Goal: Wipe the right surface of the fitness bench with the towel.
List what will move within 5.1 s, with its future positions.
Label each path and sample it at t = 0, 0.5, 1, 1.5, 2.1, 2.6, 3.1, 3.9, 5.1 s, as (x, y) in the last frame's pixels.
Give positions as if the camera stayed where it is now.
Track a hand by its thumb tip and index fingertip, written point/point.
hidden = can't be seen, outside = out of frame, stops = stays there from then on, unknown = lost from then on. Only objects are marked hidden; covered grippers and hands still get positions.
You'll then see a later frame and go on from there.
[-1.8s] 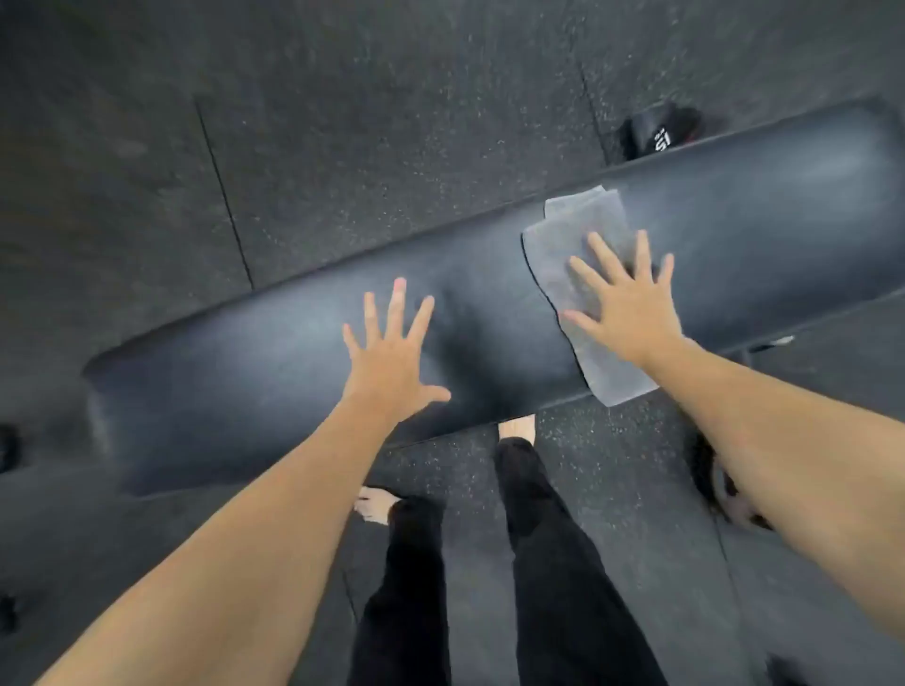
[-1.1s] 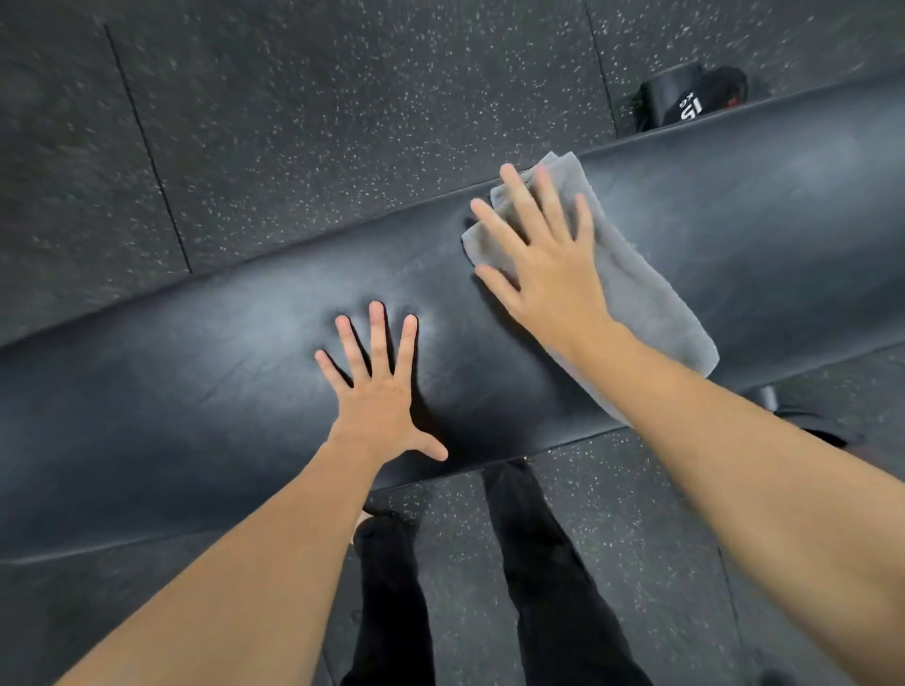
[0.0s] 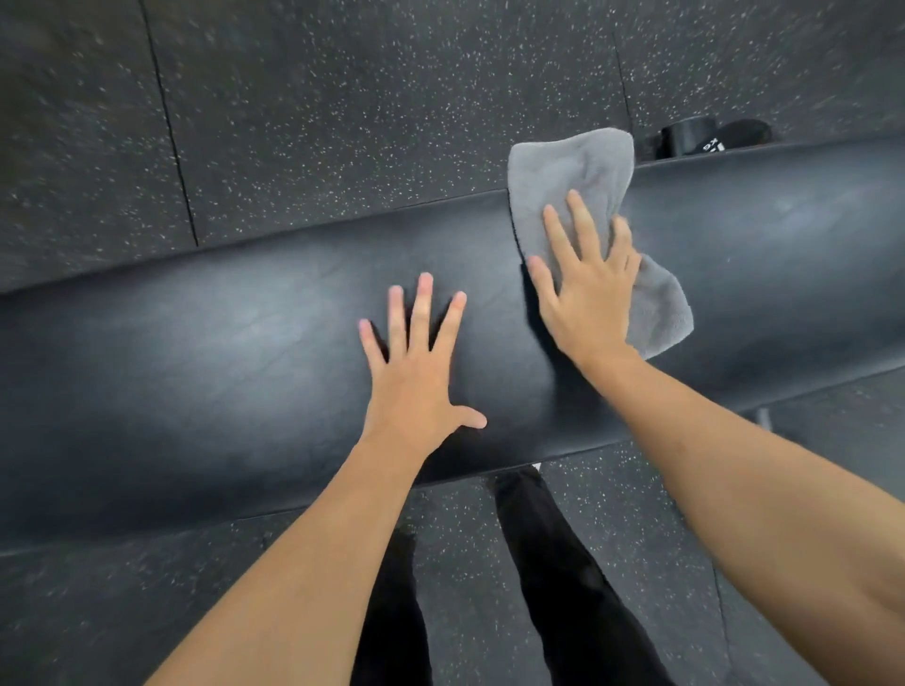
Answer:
gray towel: (591, 245) (390, 267) (385, 407) (447, 269) (326, 310) (191, 430) (126, 338) (31, 499) (468, 240)
left hand: (492, 423)/(452, 290) (304, 451)/(197, 322) (299, 457)/(204, 328) (299, 453)/(201, 328) (204, 460)/(118, 337) (80, 508)/outside (78, 502)/outside outside (269, 463)/(132, 347)
right hand: (534, 257)/(550, 212) (331, 272)/(342, 220) (362, 436)/(361, 390) (413, 268)/(411, 227) (284, 322)/(287, 278) (154, 450)/(153, 397) (81, 337)/(79, 297) outside (431, 236)/(417, 203)

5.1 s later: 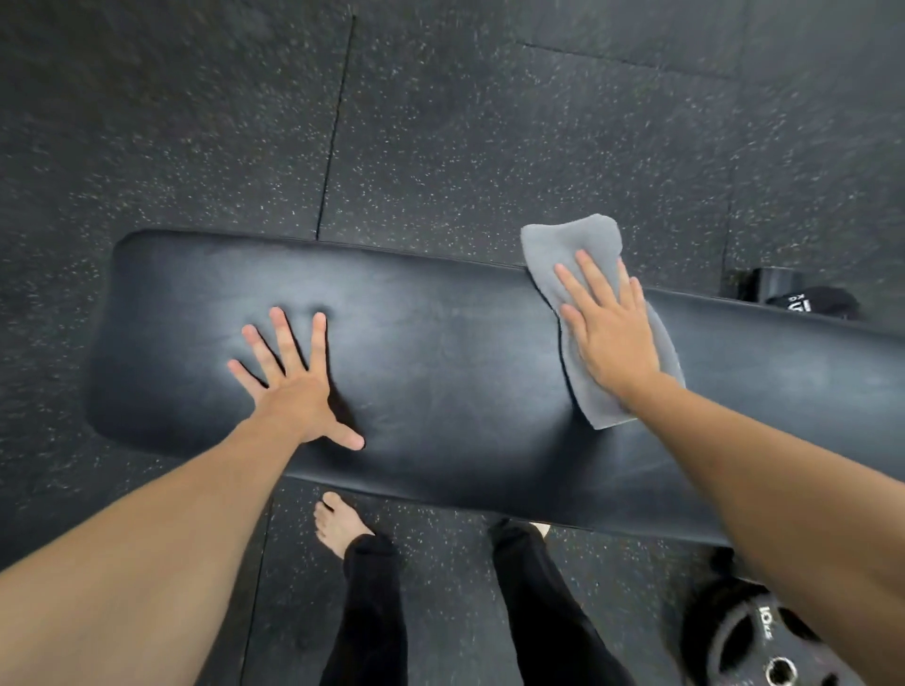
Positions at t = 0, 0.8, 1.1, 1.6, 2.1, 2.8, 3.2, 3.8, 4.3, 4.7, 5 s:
gray towel: (598, 318) (690, 470) (699, 430) (782, 364) (699, 467) (844, 479) (827, 355) (883, 485) outside outside outside
left hand: (371, 445)/(305, 311) (598, 450)/(537, 331) (634, 441)/(531, 333) (640, 444)/(535, 332) (637, 451)/(539, 335) (772, 468)/(702, 347) (794, 464)/(705, 343) (800, 465)/(714, 344) (866, 466)/(811, 350) outside/(818, 342) (904, 452)/(811, 341)
right hand: (571, 305)/(562, 273) (666, 478)/(666, 437) (665, 418)/(673, 380) (755, 341)/(756, 306) (670, 485)/(675, 444) (818, 490)/(818, 448) (808, 339)/(795, 305) (857, 492)/(855, 452) outside outside outside

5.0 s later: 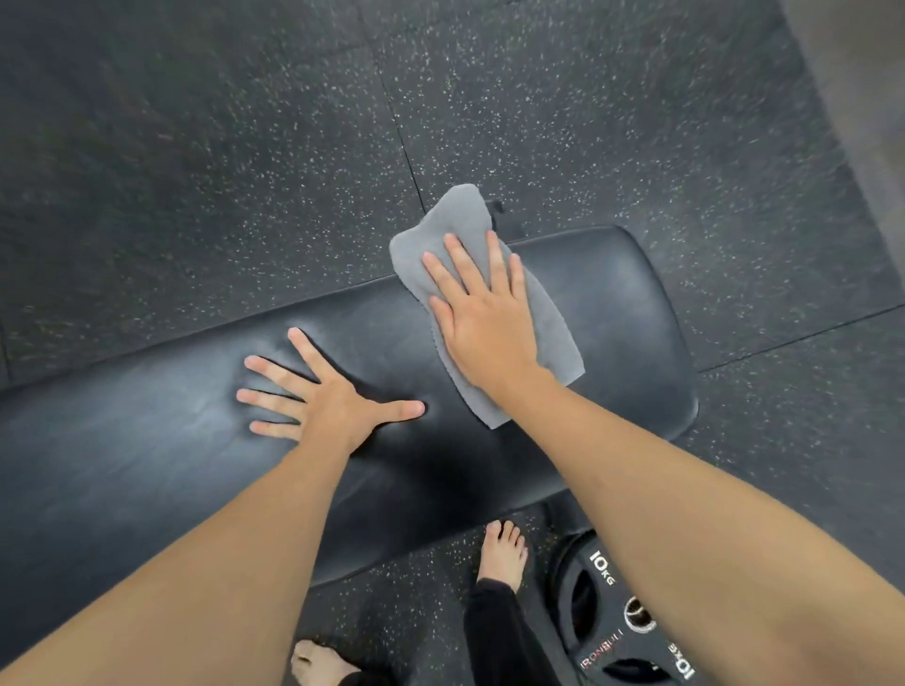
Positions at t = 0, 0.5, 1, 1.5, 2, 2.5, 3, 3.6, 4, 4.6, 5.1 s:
gray towel: (484, 304) (605, 291) (605, 303) (641, 391) (595, 277) (438, 318) (483, 306) (161, 392) (164, 415) (187, 380) (128, 397)
left hand: (439, 405)/(295, 332) (443, 407)/(302, 330) (442, 406)/(302, 329) (445, 411)/(305, 330) (443, 403)/(299, 331) (437, 395)/(288, 332) (277, 446)/(174, 360) (110, 474)/outside (110, 475)/outside (116, 476)/outside outside
right hand: (439, 295)/(437, 259) (578, 299)/(577, 256) (548, 288)/(568, 240) (623, 408)/(627, 366) (546, 238)/(538, 220) (369, 280)/(389, 292) (420, 267)/(443, 267) (73, 354)/(121, 355) (135, 415)/(128, 376) (122, 363)/(145, 346) (60, 365)/(114, 362)

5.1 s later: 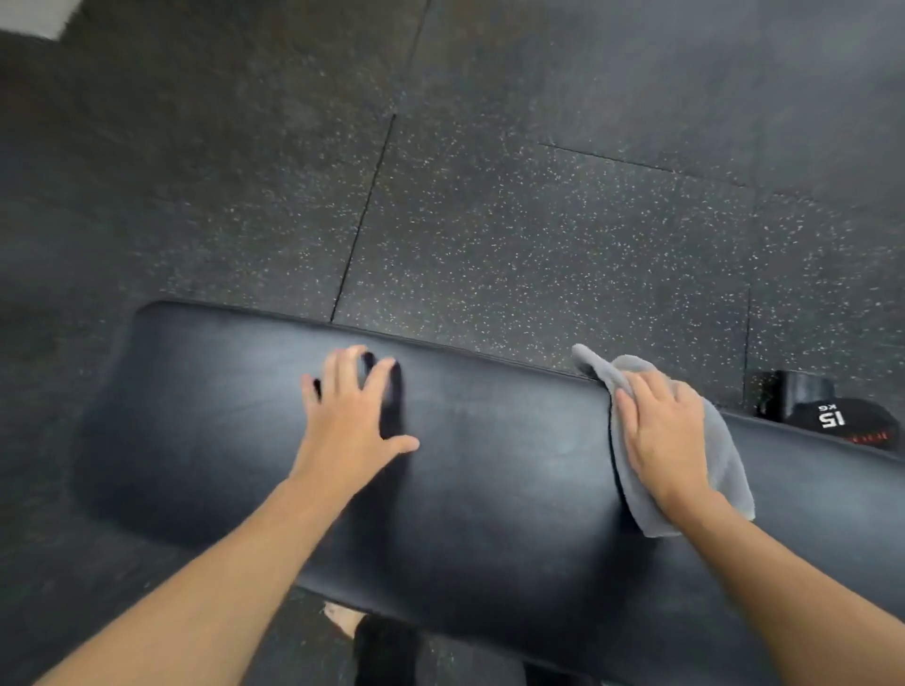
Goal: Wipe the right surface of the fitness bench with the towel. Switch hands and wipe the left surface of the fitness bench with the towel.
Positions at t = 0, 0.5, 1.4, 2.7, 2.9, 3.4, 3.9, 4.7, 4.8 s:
gray towel: (672, 441) (428, 381) (218, 337) (217, 492) (217, 492) (377, 548) (373, 544) (627, 636) (663, 649)
left hand: (422, 449)/(385, 361) (275, 499)/(215, 358) (172, 441)/(141, 390) (202, 487)/(146, 530) (197, 489)/(138, 532) (376, 537)/(287, 593) (372, 537)/(278, 585) (630, 631)/(539, 659) (663, 646)/(569, 666)
right hand: (632, 385)/(624, 390) (386, 342)/(398, 340) (145, 308)/(172, 300) (242, 397)/(233, 349) (337, 462)/(332, 415) (449, 485)/(430, 443) (557, 528)/(541, 475) (574, 542)/(547, 500) (606, 557)/(577, 520)

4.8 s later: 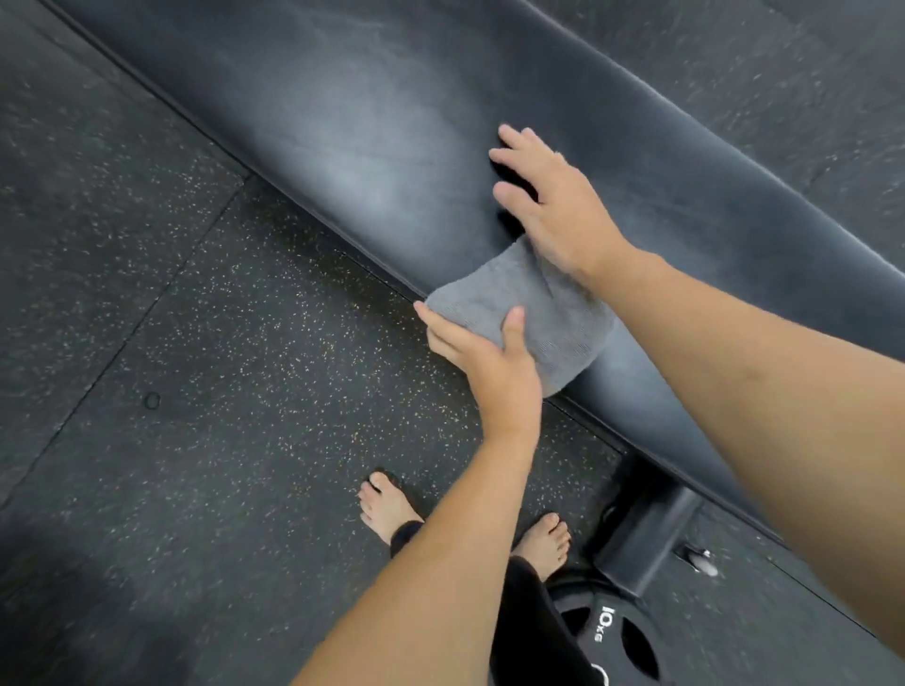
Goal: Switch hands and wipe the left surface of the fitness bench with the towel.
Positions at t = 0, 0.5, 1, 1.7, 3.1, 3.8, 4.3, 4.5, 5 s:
gray towel: (520, 315) (637, 334) (634, 334) (565, 310) (855, 499) outside outside outside outside
left hand: (521, 306)/(424, 303) (659, 351)/(686, 289) (536, 272)/(550, 248) (545, 285)/(557, 242) (741, 352)/(757, 299) outside (895, 418)/outside (897, 418)/outside (901, 406)/outside
right hand: (504, 186)/(493, 157) (678, 284)/(681, 231) (519, 391)/(549, 301) (532, 384)/(528, 312) (754, 523)/(833, 480) (864, 607)/outside outside outside outside

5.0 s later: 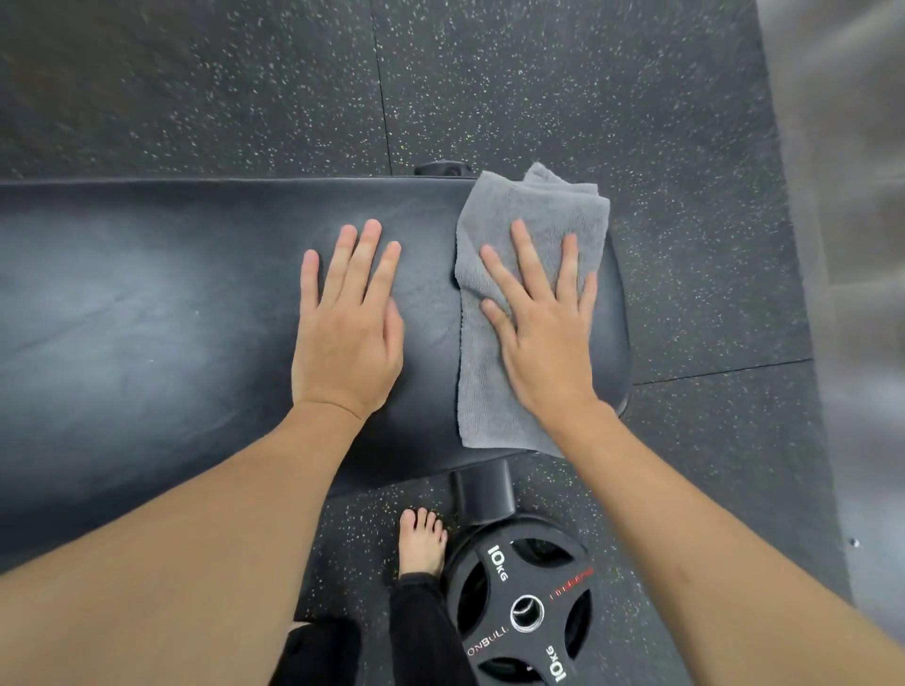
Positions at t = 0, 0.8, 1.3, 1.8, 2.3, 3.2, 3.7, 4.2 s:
gray towel: (527, 308) (398, 374) (362, 280) (135, 300) (8, 279) outside outside outside
left hand: (382, 296)/(385, 241) (85, 349)/(57, 284) (92, 349)/(62, 283) outside outside outside outside outside
right hand: (487, 296)/(487, 247) (357, 349)/(360, 295) (321, 243)/(334, 197) (69, 273)/(91, 222) outside outside outside outside

